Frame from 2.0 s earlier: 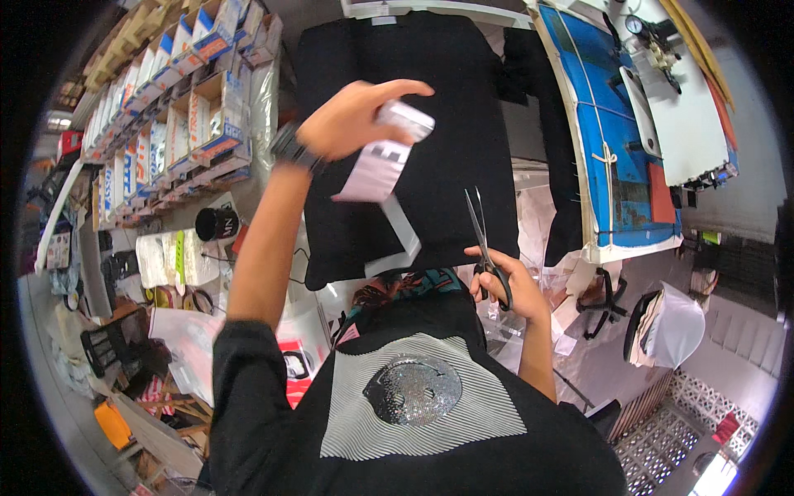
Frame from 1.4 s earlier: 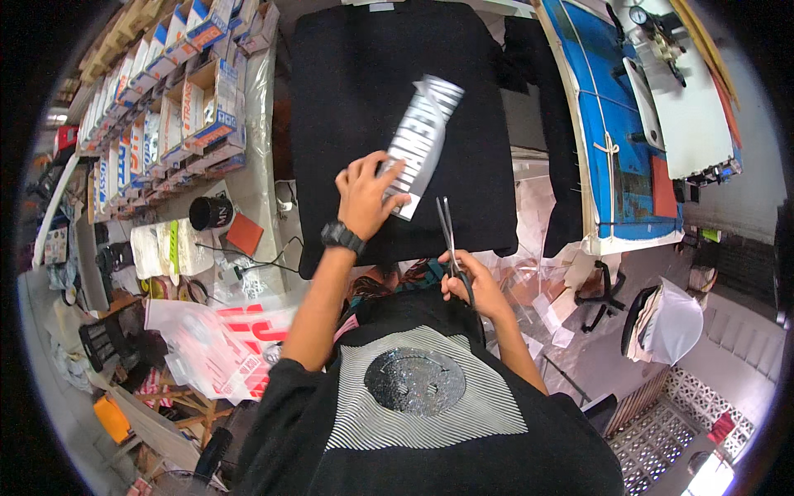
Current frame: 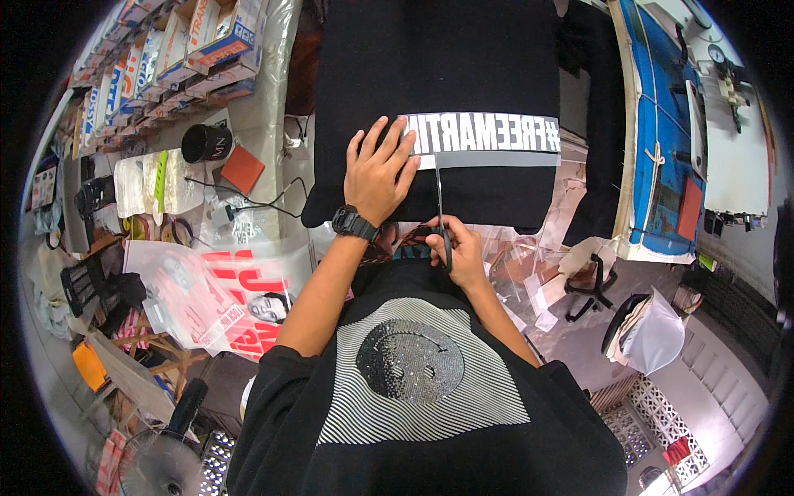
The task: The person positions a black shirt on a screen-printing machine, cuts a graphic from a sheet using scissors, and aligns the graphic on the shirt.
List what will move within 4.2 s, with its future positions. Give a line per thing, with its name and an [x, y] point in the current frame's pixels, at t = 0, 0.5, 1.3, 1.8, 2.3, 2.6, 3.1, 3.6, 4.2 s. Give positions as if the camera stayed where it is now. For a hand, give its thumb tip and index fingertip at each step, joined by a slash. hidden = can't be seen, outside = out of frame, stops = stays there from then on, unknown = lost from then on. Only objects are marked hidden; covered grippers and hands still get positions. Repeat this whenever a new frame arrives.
black-handled scissors: [442, 218] [442, 219] [446, 226] [441, 219] [444, 220] [442, 218] [442, 216] [441, 215] [455, 169]
#FREEMARTIN graphic transfer: [479, 133] [479, 133] hidden hidden [479, 131] [479, 131] [478, 131] [478, 132] [460, 110]
right hand: [424, 237]/[430, 227] [424, 239]/[431, 227] [430, 251]/[435, 238] [423, 238]/[427, 229] [428, 238]/[431, 230] [426, 237]/[430, 227] [424, 231]/[428, 223] [422, 233]/[428, 222] [472, 191]/[479, 155]

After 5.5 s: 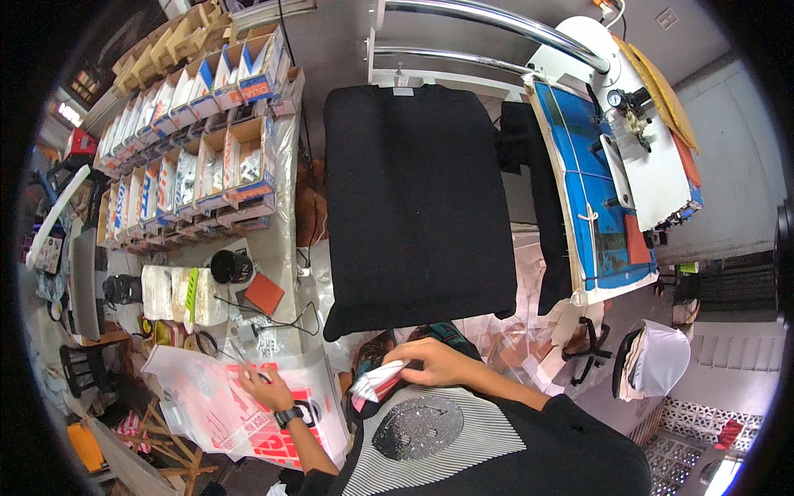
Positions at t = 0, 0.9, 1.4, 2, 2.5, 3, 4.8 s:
#FREEMARTIN graphic transfer: [376, 381] [476, 230] [477, 237] [468, 230] [464, 228] [510, 179] [414, 252]
left hand: [265, 367]/[248, 360] [322, 272]/[305, 269] [454, 199]/[458, 178] [390, 207]/[378, 185] [300, 266]/[278, 260] [401, 272]/[387, 237] [381, 259]/[365, 256]
right hand: [402, 376]/[387, 363] [533, 204]/[509, 209] [522, 209]/[505, 217] [503, 199]/[491, 199] [500, 192]/[488, 190] [549, 171]/[538, 167] [477, 246]/[473, 250]

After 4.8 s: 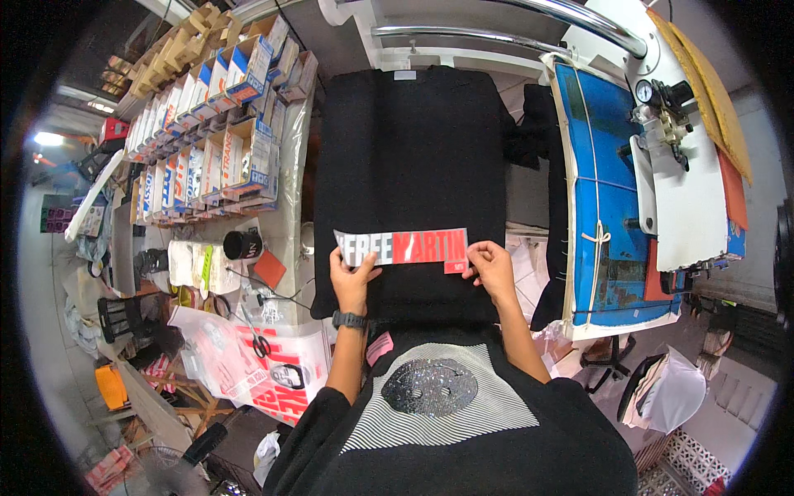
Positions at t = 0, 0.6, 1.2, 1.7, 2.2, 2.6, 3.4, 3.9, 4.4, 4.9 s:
#FREEMARTIN graphic transfer: [401, 248] [373, 249] [378, 252] [396, 211] [408, 132] stops
left hand: [366, 253]/[354, 248] [311, 251]/[312, 251] [318, 266]/[317, 264] [332, 226]/[326, 215] [353, 146]/[351, 138] [366, 162]/[355, 145] stops
right hand: [471, 249]/[469, 250] [433, 262]/[449, 260] [434, 265]/[447, 264] [465, 215]/[468, 211] [474, 141]/[481, 137] [458, 164]/[470, 150] [458, 162]/[470, 148] stops

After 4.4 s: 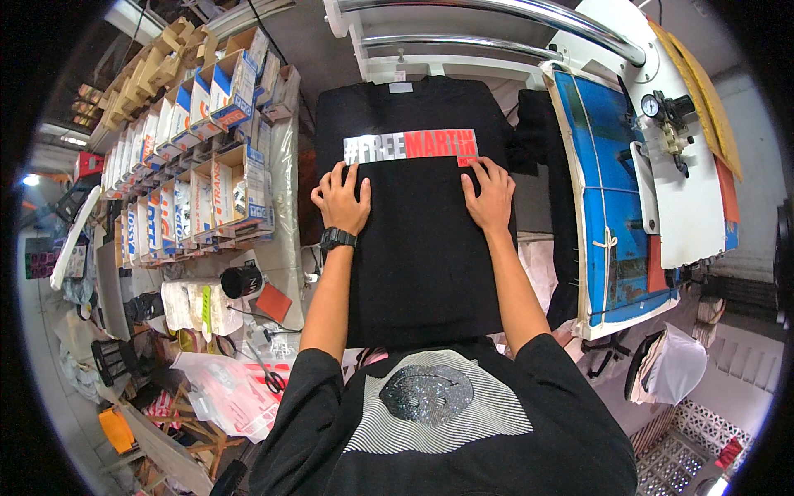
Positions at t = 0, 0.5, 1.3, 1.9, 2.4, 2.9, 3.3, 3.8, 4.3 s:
left hand: [365, 183]/[353, 165] [363, 180]/[352, 162] [304, 136]/[316, 140] [288, 135]/[295, 137] [295, 127]/[305, 134] [386, 109]/[383, 108] [314, 211]/[314, 205] [342, 195]/[340, 180] [369, 185]/[353, 163]
right hand: [466, 177]/[475, 163] [469, 175]/[477, 162] [517, 120]/[510, 126] [516, 122]/[508, 129] [517, 115]/[510, 126] [435, 105]/[438, 103] [518, 194]/[518, 190] [485, 184]/[487, 168] [466, 182]/[477, 163]

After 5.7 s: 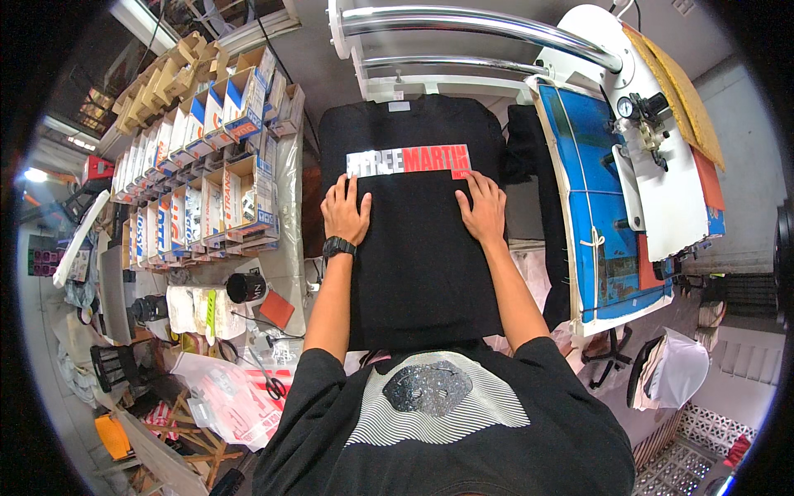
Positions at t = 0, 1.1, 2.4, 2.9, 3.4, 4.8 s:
left hand: [366, 196]/[353, 177] [363, 195]/[344, 178] [357, 203]/[340, 183] [359, 204]/[340, 183] [359, 202]/[341, 183] [318, 351]/[308, 338]

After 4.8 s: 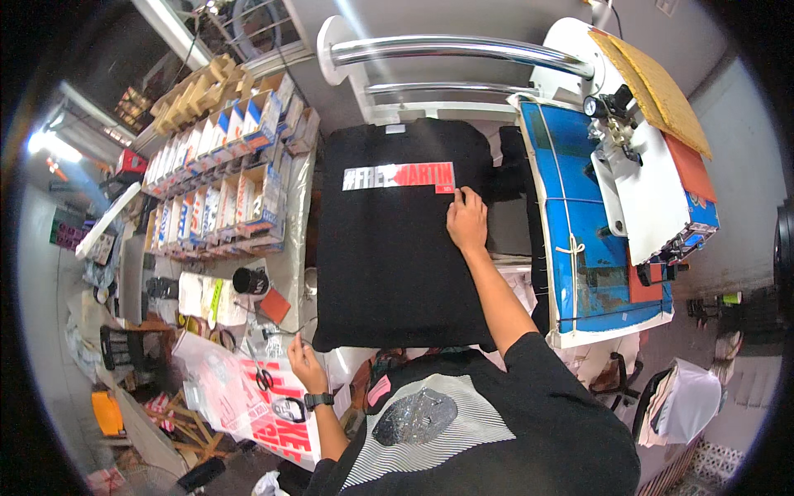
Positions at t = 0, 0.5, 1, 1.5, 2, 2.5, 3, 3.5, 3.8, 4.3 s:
black T-shirt with white neck label: [399, 229] [399, 229] [412, 240] [414, 243] [409, 230] stops
left hand: [307, 345]/[299, 332] [315, 314]/[332, 316] [314, 339]/[327, 335] [312, 362]/[318, 364] [310, 294]/[312, 289] [358, 206]/[342, 190] stops
right hand: [454, 205]/[461, 189] [508, 305]/[509, 297] [513, 334]/[507, 335] [520, 352]/[516, 350] [490, 293]/[492, 288] [452, 200]/[464, 182] stops

